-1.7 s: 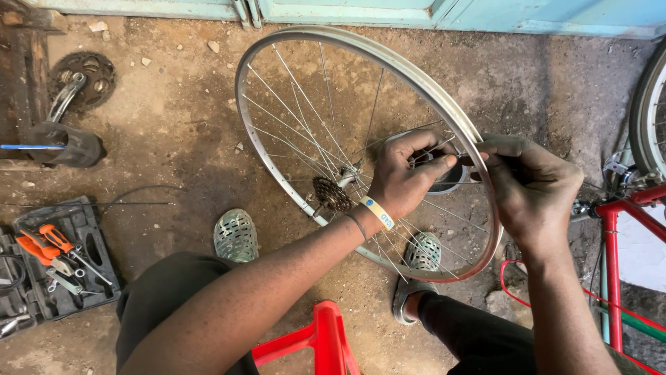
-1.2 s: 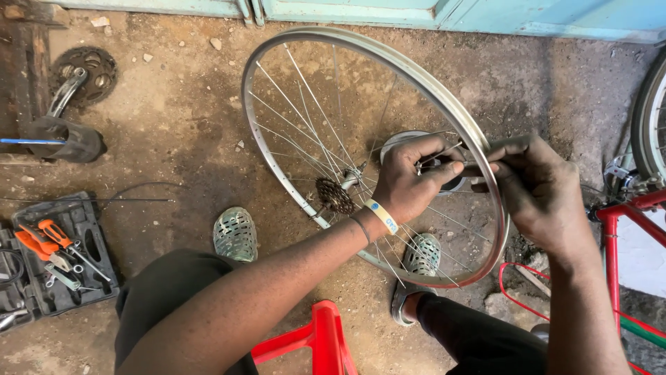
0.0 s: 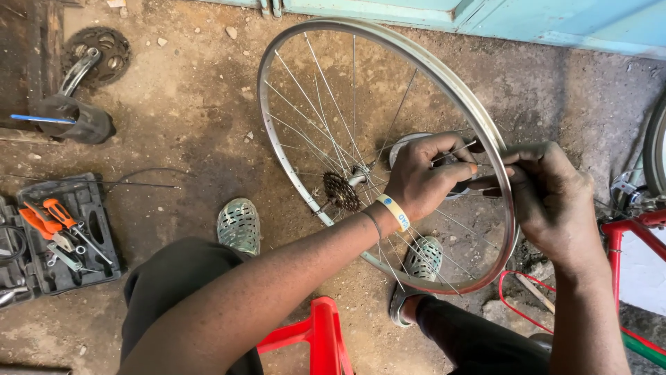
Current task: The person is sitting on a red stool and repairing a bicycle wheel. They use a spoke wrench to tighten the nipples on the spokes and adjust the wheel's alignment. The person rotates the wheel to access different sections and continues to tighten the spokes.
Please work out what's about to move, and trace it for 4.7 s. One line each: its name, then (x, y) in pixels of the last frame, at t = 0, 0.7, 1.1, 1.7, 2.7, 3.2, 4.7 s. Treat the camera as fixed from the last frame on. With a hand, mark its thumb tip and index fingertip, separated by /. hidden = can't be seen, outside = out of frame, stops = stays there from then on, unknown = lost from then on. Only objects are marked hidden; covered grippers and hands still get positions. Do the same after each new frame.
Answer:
silver spoked bicycle wheel: (377, 161) (376, 162) (376, 161) (375, 161) (391, 164) (410, 164) (424, 169)
left hand: (473, 167)/(469, 171) (475, 169)/(484, 164) (479, 173)/(489, 168) (477, 174)/(489, 167) (487, 162)/(497, 160) (483, 155)/(500, 141) (481, 159)/(494, 146)
right hand: (508, 171)/(506, 165) (503, 177)/(502, 164) (507, 170)/(503, 167) (504, 169)/(503, 170) (513, 159)/(516, 151) (508, 163)/(507, 152) (514, 173)/(528, 160)

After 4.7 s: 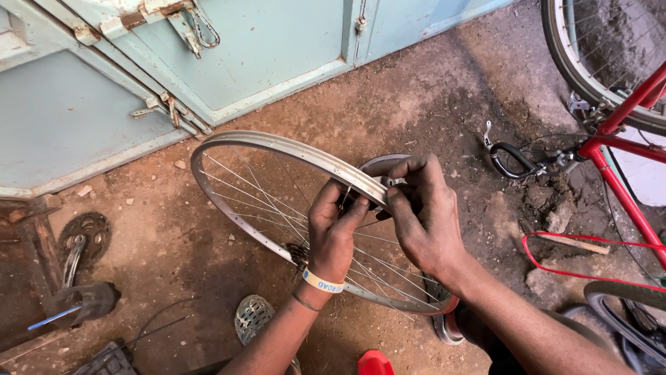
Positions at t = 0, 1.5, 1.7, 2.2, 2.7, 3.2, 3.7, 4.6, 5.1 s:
silver spoked bicycle wheel: (325, 224) (310, 231) (312, 232) (315, 230) (318, 227) (327, 227) (351, 198) (314, 207) (277, 205)
left hand: (367, 191)/(374, 174) (347, 210)/(352, 215) (349, 209)/(355, 212) (356, 210)/(361, 198) (354, 213)/(358, 210) (354, 214)/(360, 219) (367, 191)/(372, 193) (297, 178)/(298, 169) (247, 161)/(247, 158)
right hand: (394, 191)/(395, 177) (382, 192)/(382, 189) (386, 190)/(386, 188) (390, 193)/(385, 191) (404, 176)/(387, 170) (409, 180)/(408, 175) (379, 199)/(372, 196) (392, 172)/(384, 164) (406, 179)/(412, 170)

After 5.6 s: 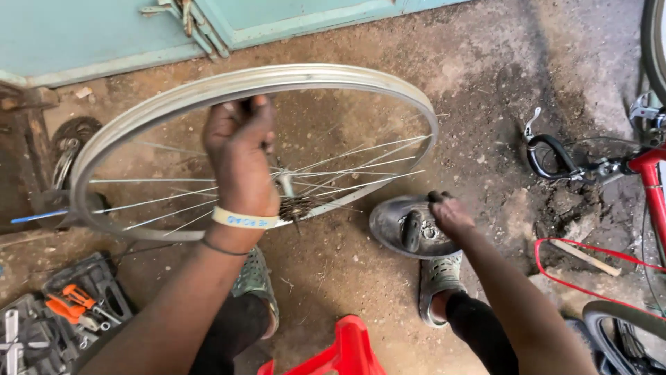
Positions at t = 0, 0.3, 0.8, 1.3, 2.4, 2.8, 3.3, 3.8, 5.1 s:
silver spoked bicycle wheel: (265, 165) (282, 163) (291, 158) (289, 181) (327, 192) (325, 191) (287, 154) (256, 148) (260, 143)
dark oval parts tray: (417, 227) (387, 237) (369, 250) (364, 256) stops
left hand: (267, 102)/(262, 99) (304, 105)/(306, 105) (320, 115)/(337, 114) (341, 141)/(360, 134) (329, 152)/(341, 131) (344, 147)/(359, 145) (351, 142)/(369, 139) (352, 136)/(379, 124) (352, 125)/(358, 113)
right hand: (433, 209)/(437, 204) (388, 222)/(394, 223) (372, 232)/(372, 228) (359, 256)/(370, 249) (450, 85)/(447, 94) (455, 86)/(453, 94) (475, 70)/(469, 86) (353, 111)/(338, 102) (354, 101)/(346, 105)

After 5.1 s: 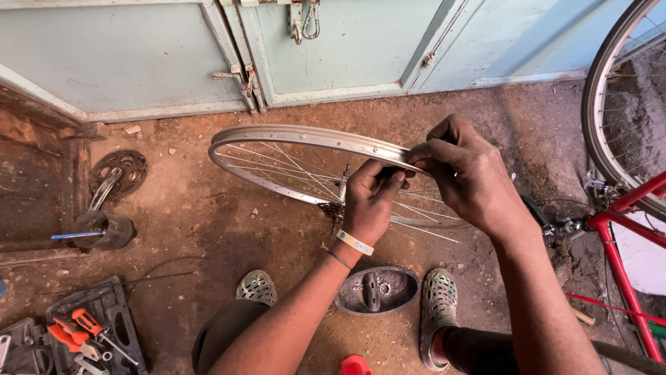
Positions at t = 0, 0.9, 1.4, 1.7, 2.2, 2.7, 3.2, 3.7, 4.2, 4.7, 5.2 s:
left hand: (400, 174)/(406, 166) (405, 167)/(405, 158) (405, 169)/(406, 161) (399, 166)/(408, 161) (399, 162)/(409, 168) (397, 167)/(406, 162) (399, 165)/(406, 164) (405, 169)/(409, 167) (398, 169)/(399, 174) (394, 174)/(398, 175) (370, 163)/(368, 159)
right hand: (419, 158)/(414, 160) (415, 157)/(408, 163) (421, 158)/(414, 162) (422, 161)/(412, 163) (421, 161)/(415, 171) (420, 164)/(414, 170) (423, 163)/(415, 166) (424, 165)/(419, 164) (422, 167)/(416, 167) (420, 176)/(412, 175) (423, 177)/(435, 151)

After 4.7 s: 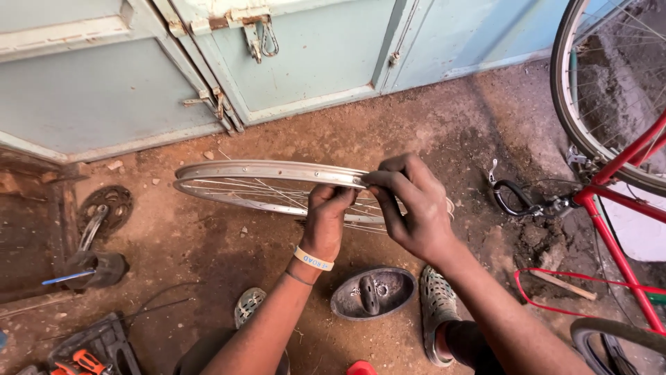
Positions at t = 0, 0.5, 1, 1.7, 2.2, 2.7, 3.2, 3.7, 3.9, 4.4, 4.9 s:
silver spoked bicycle wheel: (314, 195) (312, 187) (315, 184) (339, 181) (342, 182) (346, 183) (344, 181) (341, 196) (336, 202) (337, 197) (341, 199)
left hand: (357, 182)/(361, 182) (336, 173)/(334, 168) (321, 161)/(318, 162) (312, 145)/(309, 150) (310, 148)/(311, 149) (332, 172)/(333, 171) (357, 194)/(359, 192) (336, 199)/(343, 227) (327, 209)/(332, 236) (311, 208)/(296, 209) (335, 213)/(346, 197)
right hand: (374, 183)/(366, 183) (383, 181)/(393, 155) (399, 168)/(415, 156) (406, 140)/(422, 122) (424, 204)/(425, 198) (413, 199)/(422, 194) (397, 200)/(391, 198) (394, 193)/(391, 197) (391, 196)/(392, 214) (386, 201)/(385, 211) (377, 207)/(380, 214)

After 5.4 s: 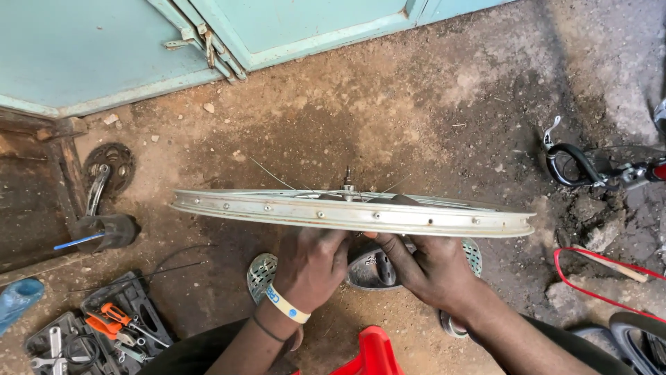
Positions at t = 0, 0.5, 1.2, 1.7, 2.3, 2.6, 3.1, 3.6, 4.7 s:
silver spoked bicycle wheel: (351, 210) (348, 207) (344, 210) (350, 210) (353, 225) (348, 229) (352, 218) (357, 217) (359, 219)
left hand: (334, 238)/(346, 231) (336, 236)/(342, 213) (337, 231)/(336, 231) (341, 233)/(342, 231) (341, 250)/(339, 249) (328, 248)/(332, 249) (344, 226)/(327, 249) (352, 222)/(342, 225) (328, 227)/(332, 220)
right hand: (374, 231)/(368, 215) (388, 232)/(391, 240) (433, 233)/(409, 208) (443, 237)/(428, 224) (359, 243)/(345, 214) (356, 253)/(349, 228) (355, 241)/(331, 202) (347, 239)/(333, 207) (339, 246)/(330, 208)

